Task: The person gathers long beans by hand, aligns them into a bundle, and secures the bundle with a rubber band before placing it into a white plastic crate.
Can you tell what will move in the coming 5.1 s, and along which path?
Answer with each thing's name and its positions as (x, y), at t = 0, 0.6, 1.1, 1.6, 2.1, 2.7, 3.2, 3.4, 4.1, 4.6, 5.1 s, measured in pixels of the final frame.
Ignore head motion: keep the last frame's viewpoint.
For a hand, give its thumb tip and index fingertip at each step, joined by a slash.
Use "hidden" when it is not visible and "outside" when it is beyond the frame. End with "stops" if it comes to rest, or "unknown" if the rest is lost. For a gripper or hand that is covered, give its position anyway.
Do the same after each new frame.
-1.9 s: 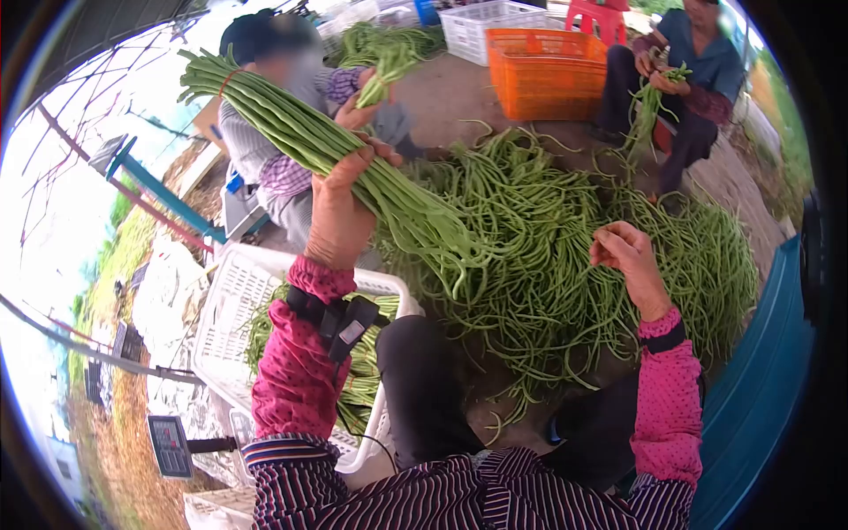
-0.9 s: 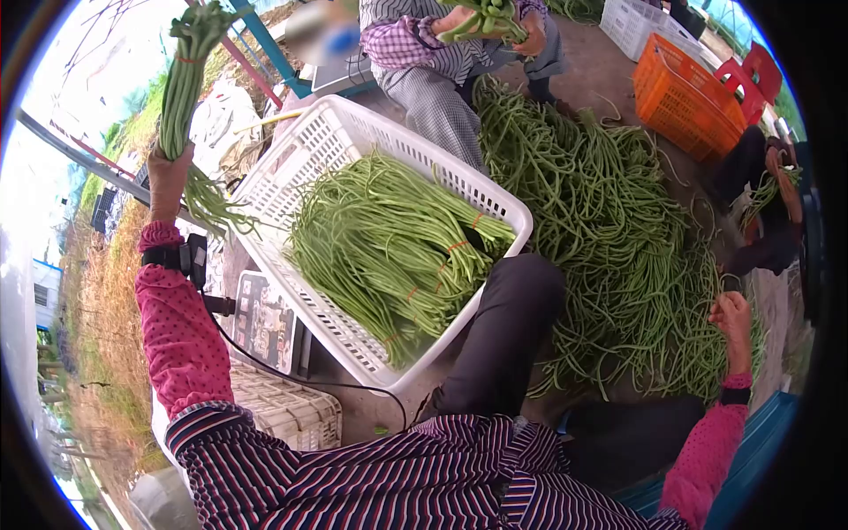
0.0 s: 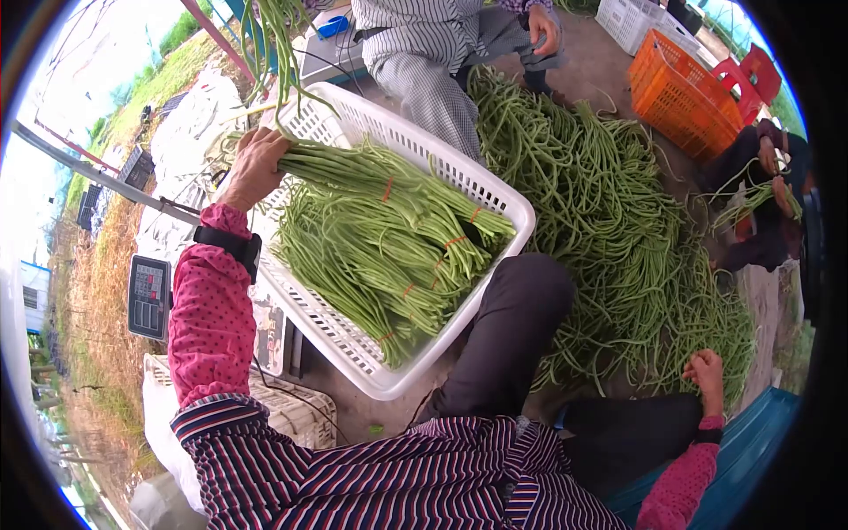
banded bundle of long beans: (338, 170) (402, 208) (402, 208) (402, 208) (402, 208) (402, 208) hidden hidden hidden hidden hidden
left hand: (283, 165)/(293, 145) (346, 250)/(371, 228) (386, 290)/(385, 265) (340, 256)/(339, 222) (340, 240)/(340, 225) (375, 240)/(377, 220) (396, 205)/(399, 207) (401, 209)/(403, 209) (391, 208)/(395, 207) (393, 217)/(392, 212) (390, 215)/(392, 212)

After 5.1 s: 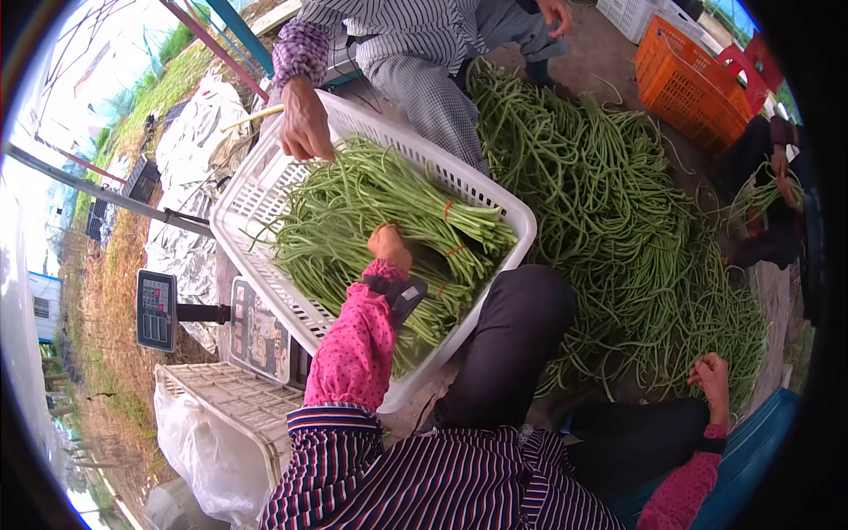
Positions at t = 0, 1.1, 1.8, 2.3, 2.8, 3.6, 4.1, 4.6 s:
curved single long bean: hidden (267, 196) (460, 118) (753, 254) (772, 284) (779, 275) (716, 356) (713, 346)
left hand: (390, 224)/(392, 221) (288, 218)/(295, 212) (445, 184)/(459, 192) (707, 311)/(702, 328) (731, 326)/(726, 342) (713, 273)/(708, 282) (682, 259)/(682, 261) (683, 264)/(681, 265)
right hand: (701, 360)/(699, 365) (701, 360)/(698, 365) (700, 365)/(697, 368) (720, 352)/(713, 350) (750, 341)/(744, 335) (755, 310)/(752, 307) (715, 413)/(705, 400) (712, 402)/(699, 393)

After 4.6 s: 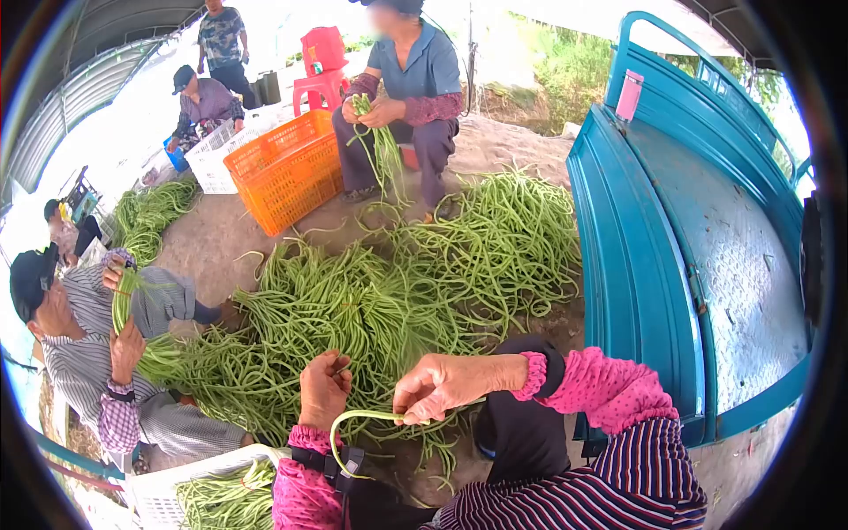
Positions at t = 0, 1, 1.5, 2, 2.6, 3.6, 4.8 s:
left hand: (329, 356)/(336, 352) (322, 355)/(329, 349) (321, 352)/(329, 346) (325, 352)/(331, 347) (315, 350)/(322, 345) (322, 342)/(330, 338) (316, 336)/(323, 333)
right hand: (407, 422)/(401, 425) (441, 245)/(435, 261) (397, 237)/(392, 252) (433, 95)/(426, 97) (398, 272)/(399, 276) (414, 262)/(415, 265) (422, 262)/(423, 267)

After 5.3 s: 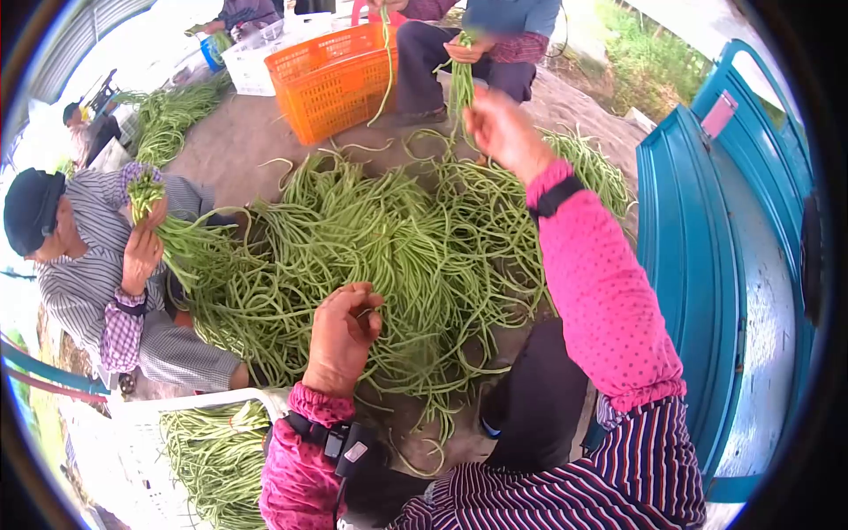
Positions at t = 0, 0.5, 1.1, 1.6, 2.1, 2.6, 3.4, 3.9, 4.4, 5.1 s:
banded bundle of thick long beans: hidden hidden hidden (372, 259) (364, 257) (368, 256) (369, 296) (441, 252) (480, 330) (359, 309)
left hand: (355, 290)/(364, 286) (353, 282)/(363, 277) (343, 272)/(355, 267) (347, 273)/(358, 266) (351, 267)/(361, 263) (354, 273)/(365, 270) (326, 307)/(335, 302) (318, 291)/(324, 284) (327, 289)/(329, 272) (329, 281)/(349, 267)
right hand: (477, 96)/(474, 100) (426, 248)/(427, 255) (407, 258)/(410, 263) (385, 250)/(392, 248) (373, 243)/(391, 241) (363, 242)/(374, 235) (356, 289)/(358, 277) (464, 197)/(465, 175) (477, 259)/(454, 202) (383, 254)/(391, 250)

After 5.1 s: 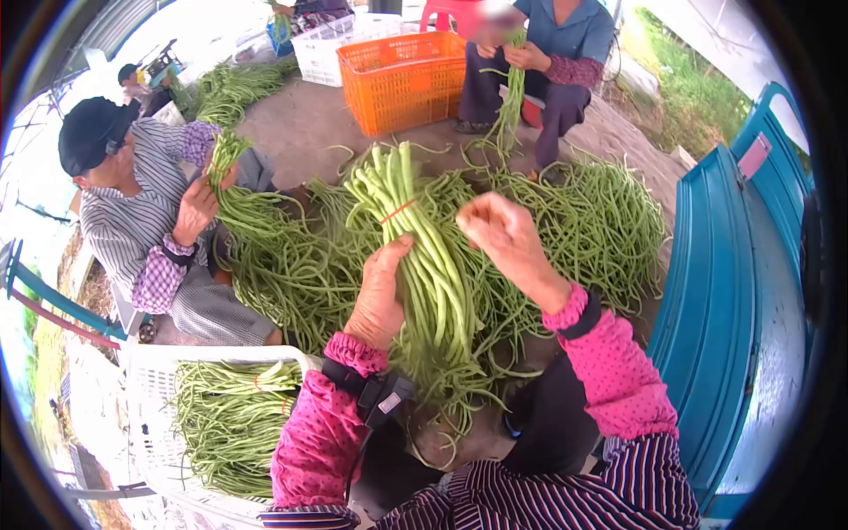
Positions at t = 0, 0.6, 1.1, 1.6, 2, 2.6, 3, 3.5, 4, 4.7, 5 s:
banded bundle of thick long beans: (427, 272) (418, 271) (417, 273) (415, 277) (375, 257) (389, 256) (400, 262) (407, 264) (356, 259) (431, 295) (433, 295)
few thick pale long beans: hidden (466, 264) (456, 275) (451, 288) (429, 326) (449, 252) (435, 261) (445, 251) (484, 239) (444, 262) (446, 257)
left hand: (405, 241)/(422, 234) (408, 239)/(412, 236) (396, 240)/(410, 245) (396, 244)/(408, 246) (337, 225)/(361, 224) (366, 237)/(381, 225) (379, 242)/(396, 232) (390, 248)/(395, 237) (318, 237)/(332, 227) (438, 286)/(432, 257) (426, 259)/(428, 253)
right hand: (461, 222)/(464, 222) (457, 244)/(462, 253) (442, 263)/(448, 284) (443, 280)/(452, 304) (444, 325)/(450, 344) (435, 262)/(433, 273) (426, 277)/(422, 281) (441, 269)/(439, 274) (463, 248)/(471, 255) (441, 271)/(451, 256) (441, 266)/(453, 255)

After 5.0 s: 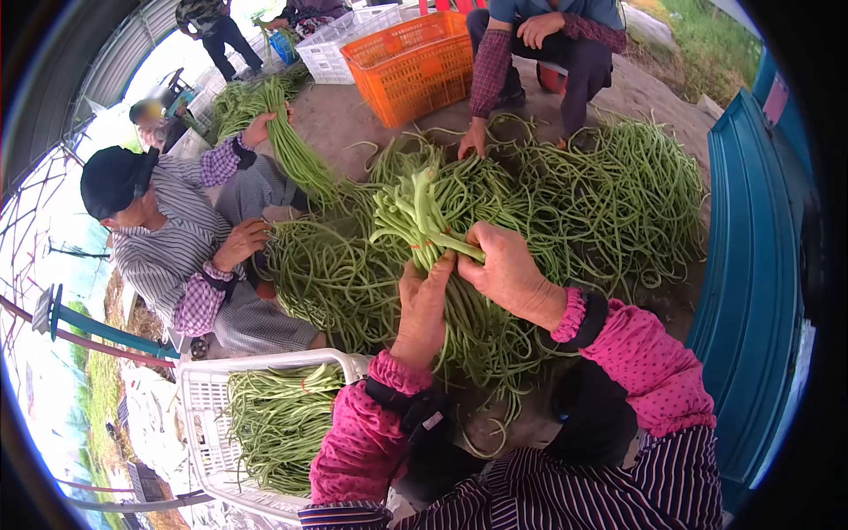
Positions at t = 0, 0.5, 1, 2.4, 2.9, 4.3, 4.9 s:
banded bundle of thick long beans: (457, 289) (449, 287) (402, 268) (389, 268) (401, 264) (392, 255) (375, 270)
few thick pale long beans: (466, 248) (459, 258) (519, 227) (776, 206) hidden hidden hidden
single pale long bean: hidden hidden hidden hidden hidden (440, 312) (592, 135)
left hand: (444, 253)/(448, 246) (453, 287)/(435, 247) (350, 239)/(380, 231) (365, 254)/(356, 235) (340, 243)/(367, 224) (335, 237)/(358, 224) (315, 245)/(343, 229)
right hand: (462, 258)/(473, 245) (456, 269)/(469, 257) (509, 242)/(521, 238) (772, 161)/(777, 161) (600, 180)/(601, 165) (460, 332)/(472, 330) (625, 157)/(633, 148)

